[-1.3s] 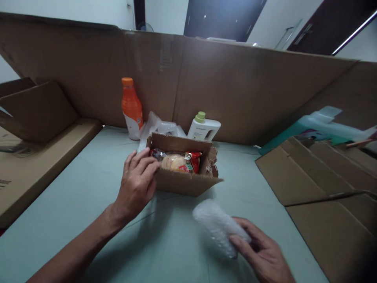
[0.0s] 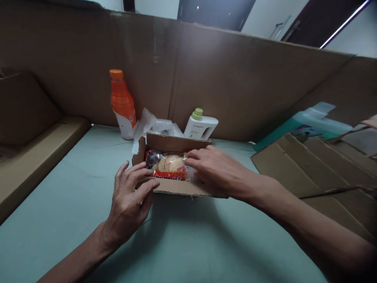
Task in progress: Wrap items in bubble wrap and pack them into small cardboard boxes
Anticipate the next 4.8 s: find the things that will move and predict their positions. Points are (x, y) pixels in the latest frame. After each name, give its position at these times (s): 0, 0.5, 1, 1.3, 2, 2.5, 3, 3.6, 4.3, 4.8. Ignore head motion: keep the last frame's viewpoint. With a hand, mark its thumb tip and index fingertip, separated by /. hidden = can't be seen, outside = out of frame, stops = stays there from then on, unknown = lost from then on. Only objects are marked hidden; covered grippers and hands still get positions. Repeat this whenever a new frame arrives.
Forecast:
small bubble wrap roll: (193, 171) (197, 164) (189, 180) (182, 202) (141, 226) (123, 203) (118, 190) (138, 182) (134, 177) (119, 169)
small cardboard box with rice cracker packet: (176, 169) (180, 166) (165, 174) (158, 189) (154, 199) (154, 194) (159, 189) (175, 188) (165, 181) (145, 173)
left hand: (148, 187)/(159, 182) (154, 184)/(147, 164) (132, 213)/(123, 191) (124, 209)/(122, 185) (115, 277)/(119, 228) (107, 255)/(92, 223) unknown
right hand: (196, 170)/(192, 171) (203, 187)/(204, 176) (186, 201)/(185, 182) (184, 238)/(192, 204) (167, 272)/(168, 237) (178, 209)/(185, 186) (180, 218)/(189, 194) (186, 220)/(196, 199) (179, 205)/(187, 191) (161, 185)/(168, 174)

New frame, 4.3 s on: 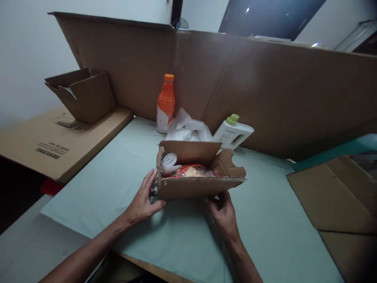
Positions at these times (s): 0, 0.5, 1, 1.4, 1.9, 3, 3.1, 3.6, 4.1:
small bubble wrap roll: (170, 164) (158, 155) (97, 101) hidden hidden hidden hidden hidden hidden
small cardboard box with rice cracker packet: (196, 173) (178, 162) (111, 104) (108, 100) (108, 103) stops
small cardboard box with red and pink packets: (330, 193) (330, 193) hidden hidden hidden outside (369, 206) (219, 191) (220, 179)
left hand: (164, 200)/(158, 171) (157, 188)/(143, 156) (115, 125)/(85, 113) (116, 123)/(95, 114) (119, 137)/(110, 125) (171, 204)/(176, 194) (171, 204)/(176, 193) (186, 204)/(179, 176) (183, 190)/(183, 169)
right hand: (206, 197)/(213, 189) (190, 176)/(196, 169) (128, 112)/(135, 102) (116, 117)/(122, 112) (123, 138)/(123, 133) (376, 189)/outside (364, 190)/(368, 206) (278, 224)/(278, 204) (229, 202)/(231, 190)

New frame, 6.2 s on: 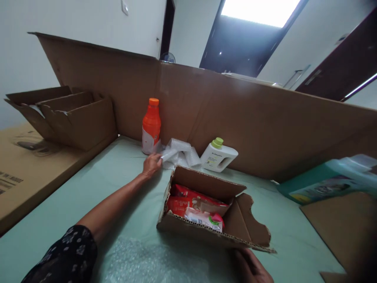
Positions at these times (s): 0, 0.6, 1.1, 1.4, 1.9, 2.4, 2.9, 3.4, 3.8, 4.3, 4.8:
long bubble wrap strip: (171, 154) (128, 189) (118, 225) (114, 221) (96, 244) (125, 275) (145, 275) outside outside outside outside
short bubble wrap sheet: (154, 263) (154, 263) (148, 279) outside outside outside outside outside stops
left hand: (160, 160)/(163, 157) (104, 181)/(105, 175) (65, 264)/(78, 253) (55, 265)/(69, 255) outside outside/(53, 277) outside/(97, 282) outside outside/(154, 276) (156, 242)/(153, 206) (154, 225)/(155, 198)

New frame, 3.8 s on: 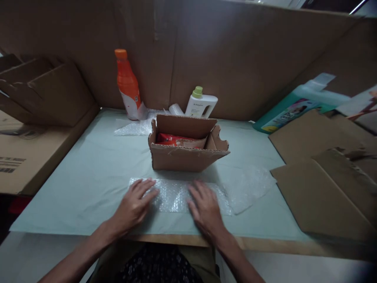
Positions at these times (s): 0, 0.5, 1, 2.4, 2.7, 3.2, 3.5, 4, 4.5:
long bubble wrap strip: (176, 197) (178, 194) (178, 194) (171, 221) (168, 212) (170, 212) (169, 204) (163, 200) (163, 201)
left hand: (148, 198)/(158, 190) (155, 173)/(149, 153) (153, 165)/(148, 146) (148, 277)/(168, 255) (144, 260)/(159, 252) (158, 225)/(159, 207) (153, 224)/(154, 206) (152, 224)/(155, 211) (154, 229)/(161, 218)
right hand: (187, 197)/(186, 186) (204, 174)/(209, 162) (191, 163)/(194, 151) (205, 233)/(188, 208) (186, 257)/(169, 248) (188, 254)/(191, 237) (177, 245)/(166, 239) (180, 230)/(179, 216) (173, 227)/(170, 216)

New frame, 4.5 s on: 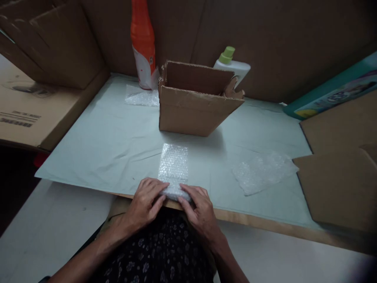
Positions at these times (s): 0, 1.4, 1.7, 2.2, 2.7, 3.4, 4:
small cardboard box with red and pink packets: (196, 100) (196, 100) (196, 100) (196, 100) (196, 100) (200, 103) (197, 92)
long bubble wrap strip: (174, 171) (172, 179) (169, 180) (171, 184) (173, 188) (186, 136) (193, 108)
left hand: (163, 195)/(171, 186) (164, 184)/(155, 169) (171, 183)/(170, 176) (170, 189)/(167, 171) (170, 190)/(171, 180) (173, 117)/(184, 114) (178, 98)/(183, 92)
right hand: (181, 196)/(179, 186) (181, 188)/(181, 179) (174, 194)/(172, 182) (179, 188)/(177, 178) (178, 191)/(183, 172) unknown

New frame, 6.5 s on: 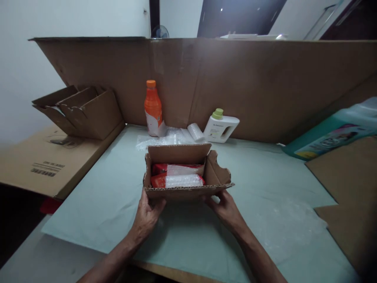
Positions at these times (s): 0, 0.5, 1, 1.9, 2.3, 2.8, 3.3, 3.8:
small cardboard box with red and pink packets: (183, 175) (188, 176) outside (7, 135) (30, 144) (71, 160) stops
small cardboard box with red packet: (353, 236) (353, 236) (353, 236) (353, 236) (353, 236) outside (371, 240) (200, 177)
short bubble wrap sheet: (289, 226) (289, 226) (289, 226) (289, 226) (289, 226) (289, 226) (240, 245) (197, 240)
right hand: (203, 193)/(204, 186) (204, 195)/(207, 188) (76, 155)/(79, 131) (138, 222)/(135, 209) (337, 261)/(339, 242) outside (362, 237)/(348, 230) (236, 196)/(234, 178)

